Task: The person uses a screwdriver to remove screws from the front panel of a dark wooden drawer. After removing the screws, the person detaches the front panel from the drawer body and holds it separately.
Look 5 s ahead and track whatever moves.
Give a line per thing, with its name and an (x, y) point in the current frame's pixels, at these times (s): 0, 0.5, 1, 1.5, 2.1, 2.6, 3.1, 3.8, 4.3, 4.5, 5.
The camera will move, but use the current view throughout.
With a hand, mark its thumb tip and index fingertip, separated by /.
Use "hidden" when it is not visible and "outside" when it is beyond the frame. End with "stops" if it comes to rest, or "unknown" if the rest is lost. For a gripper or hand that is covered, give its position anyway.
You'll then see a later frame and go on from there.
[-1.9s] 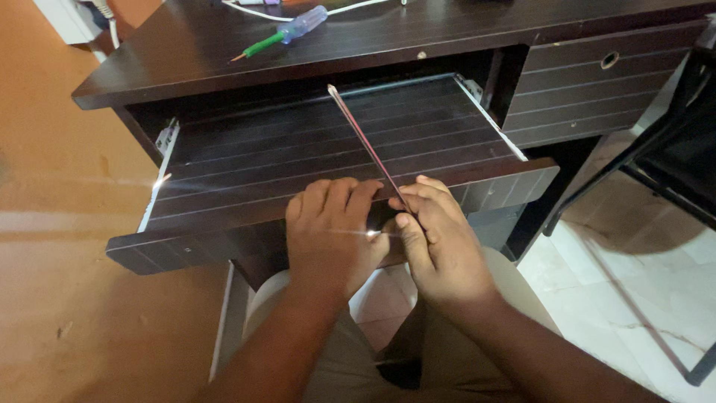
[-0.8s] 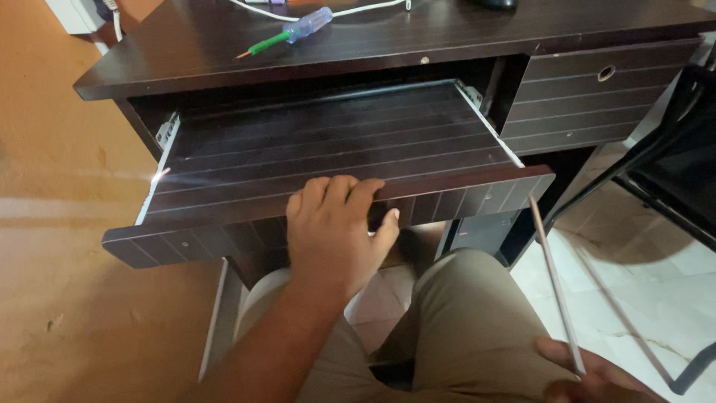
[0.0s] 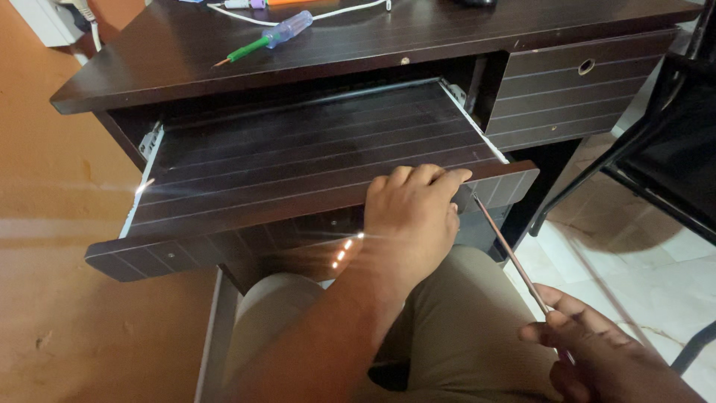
left hand: (453, 209)/(463, 174) (449, 213)/(464, 173) (447, 216)/(463, 173) (448, 216)/(466, 174) (447, 215)/(466, 172) (444, 215)/(464, 174) (480, 208)/(476, 165) (532, 268)/(541, 292) (554, 275)/(551, 305) (556, 286)/(552, 298) (547, 282)/(557, 287)
right hand: (553, 310)/(540, 302) (568, 295)/(553, 297) (555, 309)/(542, 296) (560, 311)/(552, 328) (560, 323)/(556, 314) (560, 313)/(551, 320) (548, 307)/(526, 310) (571, 321)/(538, 338) (586, 332)/(549, 357) (569, 331)/(563, 376) (600, 337)/(570, 340)

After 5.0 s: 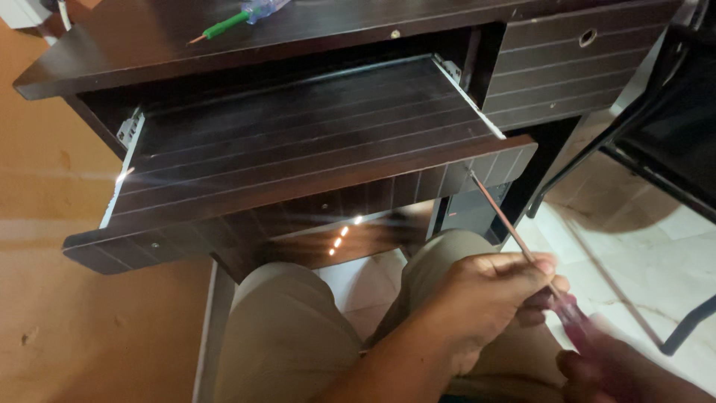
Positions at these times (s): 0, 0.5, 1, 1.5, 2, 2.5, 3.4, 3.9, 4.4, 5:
left hand: (545, 267)/(554, 272) (519, 231)/(492, 246) (481, 198)/(472, 146) (486, 197)/(471, 148) (485, 196)/(469, 151) (481, 196)/(470, 148) (506, 193)/(469, 220) (487, 197)/(469, 211) (545, 270)/(523, 309) (555, 278)/(555, 293)
right hand: (594, 321)/(564, 324) (577, 322)/(562, 325) (584, 327)/(579, 336) (573, 324)/(578, 333) (594, 305)/(536, 320) (543, 288)/(510, 303) (542, 297)/(550, 285) (562, 292)/(519, 303) (545, 313)/(534, 309) (570, 319)/(576, 325)

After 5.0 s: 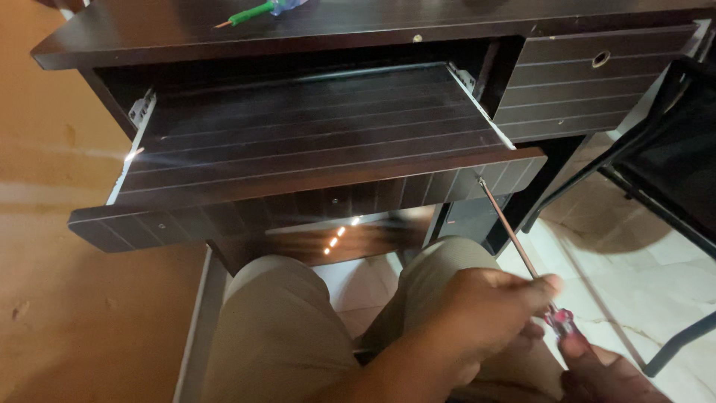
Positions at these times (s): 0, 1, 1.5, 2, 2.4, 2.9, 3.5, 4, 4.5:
long screwdriver with red handle: (540, 289) (527, 292) (533, 298) (541, 296) (528, 291) (528, 293) (537, 294) (526, 296) (526, 299)
left hand: (557, 288)/(555, 303) (540, 283)/(527, 285) (479, 184)/(490, 188) (497, 188)/(498, 190) (488, 182)/(496, 187) (482, 176)/(490, 182) (488, 175)/(492, 184) (484, 176)/(495, 181) (485, 177)/(490, 186)
right hand: (564, 330)/(568, 336) (553, 342)/(544, 352) (577, 356)/(547, 353) (575, 342)/(559, 348) (575, 344)/(547, 338) (565, 337)/(533, 359) (569, 328)/(537, 339) (570, 346)/(532, 342) (542, 334)/(545, 351)

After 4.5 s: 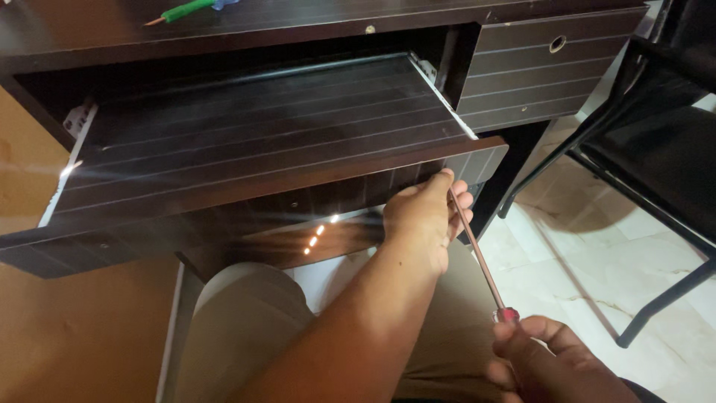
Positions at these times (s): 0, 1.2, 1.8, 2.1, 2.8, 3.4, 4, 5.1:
long screwdriver with red handle: (494, 291) (505, 286) (522, 283) (513, 285) (506, 291) (497, 295) (495, 291) (501, 298)
right hand: (511, 325)/(514, 342) (522, 291)/(485, 321) (538, 298)/(517, 313) (511, 315)/(515, 314) (494, 321)/(516, 320) (514, 323)/(503, 336) (524, 331)/(488, 346) (511, 313)/(473, 331)

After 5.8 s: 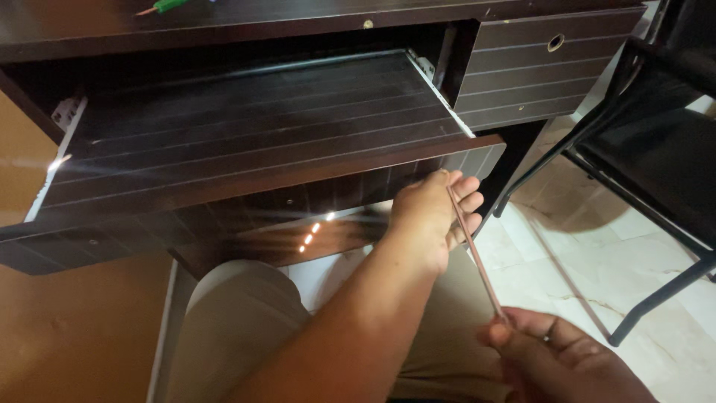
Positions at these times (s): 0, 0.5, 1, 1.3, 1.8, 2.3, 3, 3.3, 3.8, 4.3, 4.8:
right hand: (500, 333)/(505, 338) (507, 318)/(499, 325) (527, 338)/(489, 350) (523, 338)/(499, 339) (504, 332)/(485, 342) (496, 324)/(469, 343) (497, 342)/(504, 338) (502, 317)/(481, 335) (518, 322)/(510, 326) (511, 317)/(483, 334) (508, 341)/(486, 337)

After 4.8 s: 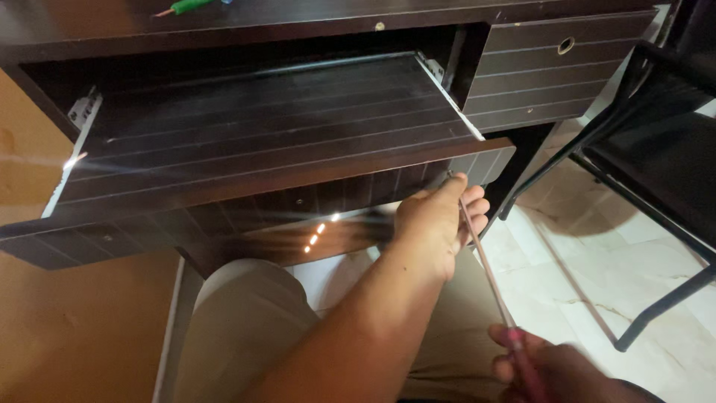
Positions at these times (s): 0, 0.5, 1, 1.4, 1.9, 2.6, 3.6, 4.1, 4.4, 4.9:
long screwdriver with red handle: (503, 309) (504, 311) (508, 313) (512, 316) (503, 317) (502, 317) (508, 322) (499, 326) (506, 341) (517, 357)
left hand: (459, 178)/(467, 184) (449, 179)/(473, 182) (460, 179)/(467, 185) (449, 184)/(470, 185) (457, 178)/(464, 190) (452, 184)/(471, 190) (460, 188)/(476, 194) (452, 193)/(479, 199) (454, 192)/(475, 199) (463, 200)/(464, 217)
right hand: (514, 343)/(492, 339) (507, 320)/(473, 337) (512, 341)/(524, 340) (511, 351)/(518, 334) (521, 349)/(518, 344) (506, 357)/(511, 342) (506, 338)/(494, 327) (512, 360)/(509, 345) (517, 370)/(511, 353) (518, 373)/(524, 363)

